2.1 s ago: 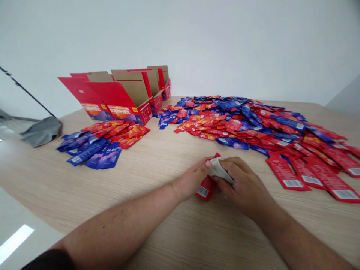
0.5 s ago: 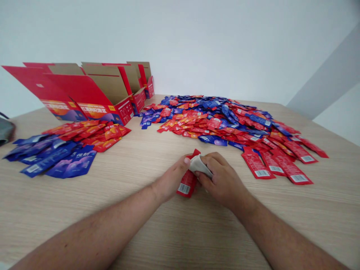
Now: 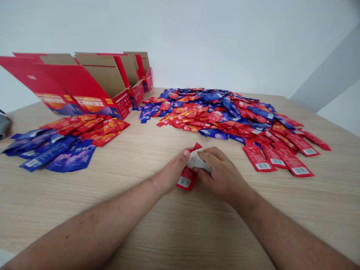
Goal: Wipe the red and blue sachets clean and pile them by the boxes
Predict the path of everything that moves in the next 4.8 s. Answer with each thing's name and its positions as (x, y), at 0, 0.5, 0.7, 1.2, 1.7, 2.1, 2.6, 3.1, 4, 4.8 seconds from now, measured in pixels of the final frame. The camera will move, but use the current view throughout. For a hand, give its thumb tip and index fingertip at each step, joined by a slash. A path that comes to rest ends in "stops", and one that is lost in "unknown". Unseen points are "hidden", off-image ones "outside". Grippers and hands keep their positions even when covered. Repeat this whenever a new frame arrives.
red sachet: (188, 175) (188, 176) (190, 171) (188, 177) (188, 176) (187, 175) (189, 160) (187, 158) (189, 178) (184, 167)
white wiping cloth: (197, 160) (199, 159) (203, 153) (199, 158) (196, 159) (189, 166) (181, 183) (185, 175) (191, 166) (189, 183)
left hand: (188, 148)/(202, 154) (187, 148)/(204, 154) (187, 149)/(205, 156) (185, 149)/(204, 164) unknown
right hand: (198, 167)/(194, 161) (199, 164)/(194, 157) (200, 162)/(197, 154) (199, 163)/(195, 157) (196, 166)/(192, 160) (191, 176)/(184, 175) (188, 186)/(181, 187) (191, 183)/(183, 182) (195, 171)/(188, 168) (193, 185)/(188, 186)

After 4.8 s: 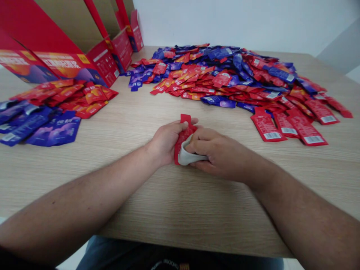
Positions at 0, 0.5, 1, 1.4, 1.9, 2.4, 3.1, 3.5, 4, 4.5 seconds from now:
red sachet: (182, 138) (176, 132) (188, 148) (184, 133) (192, 151) (190, 153) (188, 136) (193, 148) (187, 133) (193, 148)
white wiping cloth: (187, 154) (191, 144) (193, 133) (187, 143) (196, 129) (196, 130) (180, 165) (200, 123) (184, 159) (201, 123)
left hand: (188, 125)/(197, 120) (176, 115)/(185, 109) (190, 124)/(199, 123) (186, 117)/(200, 120) (189, 116)/(211, 118) (188, 117)/(212, 121) (184, 115)/(202, 122) (187, 113)/(213, 118) (180, 113)/(201, 121) (187, 113)/(212, 119)
right hand: (192, 156)/(186, 157) (194, 150)/(189, 147) (195, 143)/(188, 138) (192, 148)/(186, 146) (197, 135)/(192, 130) (196, 135)/(193, 128) (189, 167)/(182, 170) (198, 131)/(193, 126) (192, 163)/(185, 165) (199, 131)/(194, 126)

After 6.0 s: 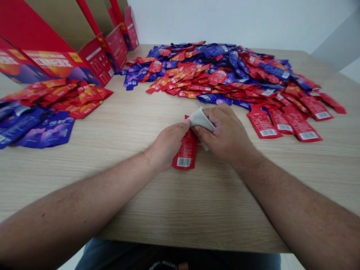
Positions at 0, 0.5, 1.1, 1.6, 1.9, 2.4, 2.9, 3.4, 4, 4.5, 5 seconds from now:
red sachet: (186, 148) (172, 129) (174, 133) (175, 133) (181, 149) (178, 150) (175, 137) (179, 137) (182, 141) (184, 140) (183, 147)
white wiping cloth: (201, 121) (187, 147) (195, 137) (191, 131) (188, 124) (185, 137) (188, 136) (208, 117) (192, 128) (197, 121) (191, 127)
left hand: (189, 120)/(196, 129) (168, 109)/(178, 107) (168, 109)/(185, 112) (169, 108)/(184, 113) (178, 110)/(196, 122) (176, 110)/(191, 122) (167, 105)/(190, 114) (177, 109)/(177, 114) (181, 115)/(194, 120) (177, 111)/(199, 125) (177, 110)/(201, 126)
right hand: (196, 126)/(194, 119) (185, 155)/(182, 152) (193, 138)/(188, 137) (194, 141)/(186, 130) (192, 134)/(183, 125) (191, 148)/(178, 142) (189, 146)/(181, 136) (202, 123)/(202, 113) (191, 136)/(187, 124) (193, 134)/(188, 124) (194, 134)/(187, 123)

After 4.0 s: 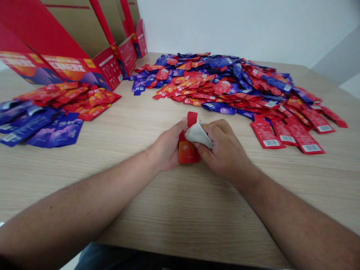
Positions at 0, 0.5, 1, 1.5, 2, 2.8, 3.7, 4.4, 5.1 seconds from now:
red sachet: (187, 147) (189, 147) (188, 153) (188, 153) (189, 148) (184, 161) (187, 146) (188, 146) (187, 143)
white wiping cloth: (198, 135) (203, 129) (197, 134) (199, 133) (204, 126) (187, 147) (182, 170) (176, 175) (186, 166)
left hand: (187, 121)/(200, 128) (184, 118)/(204, 132) (184, 118)/(207, 133) (185, 119)/(207, 133) (184, 120)/(207, 135) (190, 129)/(197, 128) (192, 130)/(203, 129) (192, 130)/(203, 130) (190, 129)/(201, 129)
right hand: (197, 143)/(193, 131) (198, 141)/(194, 131) (199, 141)/(193, 130) (203, 140)/(195, 129) (203, 139)/(196, 127) (195, 154)/(184, 150) (192, 169)/(181, 172) (188, 173)/(178, 178) (199, 172)/(187, 176)

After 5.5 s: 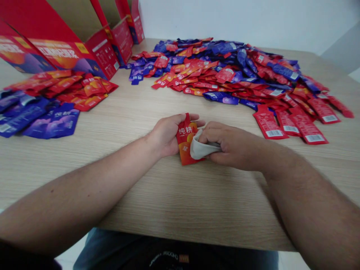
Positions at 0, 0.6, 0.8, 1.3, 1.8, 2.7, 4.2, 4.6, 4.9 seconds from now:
red sachet: (186, 141) (184, 134) (185, 157) (186, 130) (191, 151) (194, 150) (182, 142) (181, 142) (182, 155)
white wiping cloth: (200, 147) (185, 157) (184, 142) (185, 148) (193, 127) (204, 121) (196, 157) (192, 160) (187, 139)
left hand: (188, 117)/(198, 116) (186, 117)/(197, 115) (188, 118)/(198, 116) (190, 118)/(201, 117) (192, 115)/(201, 122) (197, 142)/(209, 127) (185, 120)/(188, 109) (186, 121)/(188, 107) (192, 125)/(197, 113)
right hand: (212, 157)/(201, 157) (197, 158)/(186, 161) (191, 150)/(180, 150) (194, 153)/(184, 155) (200, 136)/(188, 131) (206, 128)/(199, 121) (206, 162)/(195, 164) (203, 164)/(193, 168) (193, 147)/(185, 146)

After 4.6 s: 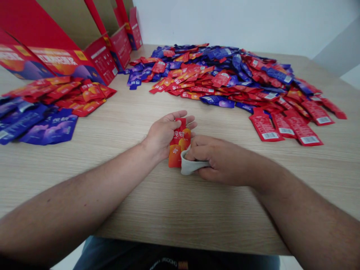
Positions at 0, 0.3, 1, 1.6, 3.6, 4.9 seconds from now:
red sachet: (179, 146) (181, 158) (184, 148) (183, 157) hidden hidden
white wiping cloth: (190, 164) (185, 142) (204, 123) (186, 138) (203, 129) (197, 127)
left hand: (183, 124)/(185, 111) (189, 129)/(194, 117) (185, 125)/(190, 116) (188, 128)/(192, 118) (58, 88)/(57, 85) (201, 101)/(202, 103)
right hand: (200, 167)/(191, 171) (191, 151)/(183, 150) (202, 131)/(198, 123) (190, 146)/(181, 143) (201, 128)/(199, 125) (198, 129)/(194, 124)

